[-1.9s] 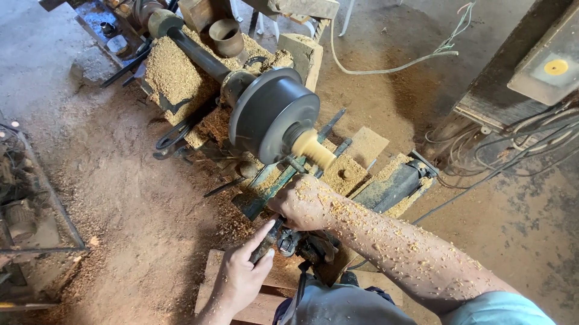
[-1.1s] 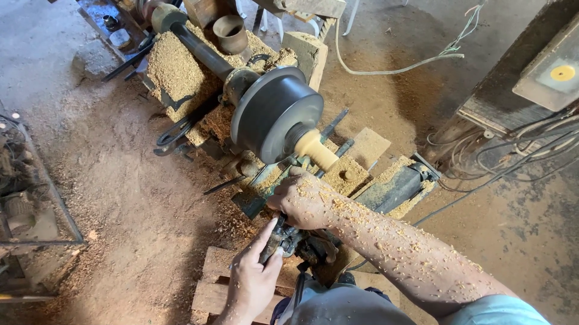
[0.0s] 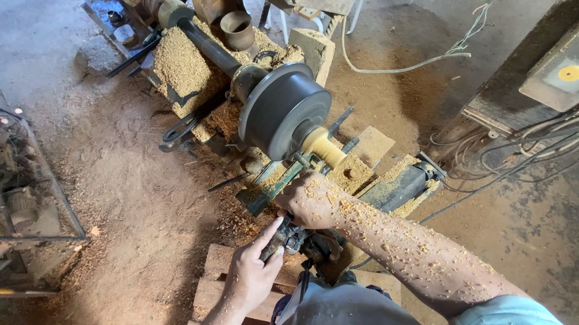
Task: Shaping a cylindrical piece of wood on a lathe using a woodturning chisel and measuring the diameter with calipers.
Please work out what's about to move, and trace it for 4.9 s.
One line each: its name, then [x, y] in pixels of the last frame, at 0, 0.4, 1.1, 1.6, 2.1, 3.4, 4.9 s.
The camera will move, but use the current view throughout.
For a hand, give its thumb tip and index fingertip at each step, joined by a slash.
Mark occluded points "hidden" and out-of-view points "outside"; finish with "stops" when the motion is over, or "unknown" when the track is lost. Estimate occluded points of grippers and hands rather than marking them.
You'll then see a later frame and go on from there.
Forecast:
long dark metal woodturning chisel: [306, 200] [304, 200] [305, 200] [305, 200] [304, 199] [286, 217] [324, 189]
left hand: [281, 252]/[277, 217] [279, 252]/[277, 218] [276, 251]/[275, 215] [274, 251]/[275, 214] [271, 252]/[275, 216] [262, 271]/[259, 238] [276, 238]/[277, 230]
right hand: [290, 215]/[292, 200] [291, 217]/[288, 202] [288, 208]/[286, 196] [295, 202]/[302, 206] [279, 209]/[290, 204] [270, 239]/[269, 218] [430, 261]/[425, 265]

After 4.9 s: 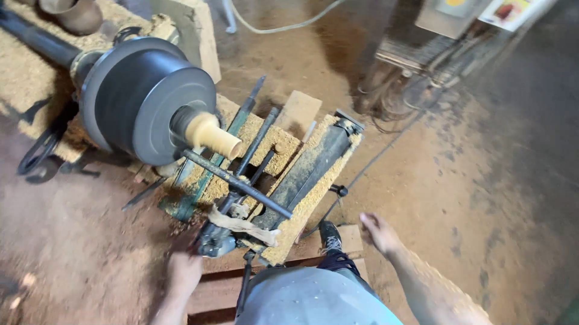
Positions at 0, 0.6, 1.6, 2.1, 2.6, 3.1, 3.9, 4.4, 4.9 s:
metal outside spring calipers: [338, 190] [343, 190] [395, 194] [377, 171] [332, 209] [319, 221] [322, 210] [322, 202] [323, 201]
left hand: [199, 245]/[200, 236] [235, 317]/[225, 309] [311, 292]/[316, 287] [324, 241]/[294, 211] [254, 210]/[239, 193] [238, 199]/[229, 182] [241, 194]/[237, 178] [239, 190]/[234, 179] [242, 187]/[236, 174]
right hand: [362, 217]/[360, 220] [341, 180]/[337, 183] [431, 201]/[421, 210] [430, 203]/[417, 204] [394, 244]/[372, 230] [327, 156]/[312, 140] [274, 139]/[275, 151] [269, 137]/[276, 151] [264, 133]/[276, 149]

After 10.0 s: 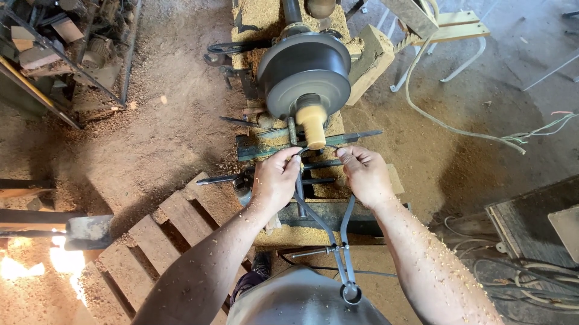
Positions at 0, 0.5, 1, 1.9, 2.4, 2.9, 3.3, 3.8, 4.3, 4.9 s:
long dark metal woodturning chisel: [306, 166] [306, 166] [306, 166] [306, 166] [306, 166] [306, 166] [306, 166] [306, 166] [306, 166] [242, 140]
metal outside spring calipers: [335, 223] [335, 222] [335, 224] [342, 248] [400, 298] [359, 306] [340, 273] [339, 256] stops
left hand: [296, 159]/[302, 152] [296, 160]/[302, 153] [296, 160]/[303, 152] [308, 209]/[307, 189] [296, 256]/[301, 238] [240, 293]/[248, 280] [198, 303]/[207, 289] [188, 300]/[200, 286] [214, 275]/[222, 264] [194, 172]/[202, 165]
right hand: [342, 149]/[340, 165] [341, 148]/[338, 163] [341, 148]/[337, 163] [358, 292]/[359, 303] outside outside [350, 302]/[345, 303] [333, 257]/[334, 261] [339, 291]/[343, 284] [332, 310]/[338, 309]

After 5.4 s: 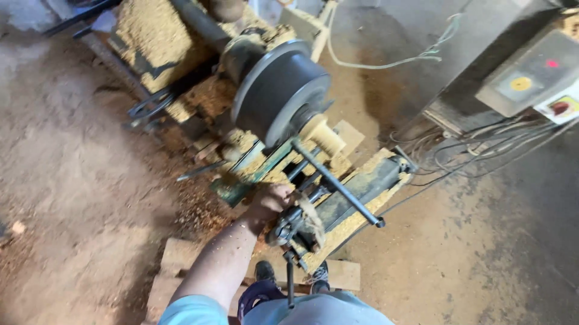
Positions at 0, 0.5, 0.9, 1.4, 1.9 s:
long dark metal woodturning chisel: [297, 172] [297, 175] [282, 190] [287, 189] [295, 198]
left hand: [297, 202]/[293, 200] [282, 209]/[283, 203] [245, 269]/[239, 254] [277, 245]/[266, 225] [276, 256]/[270, 244]

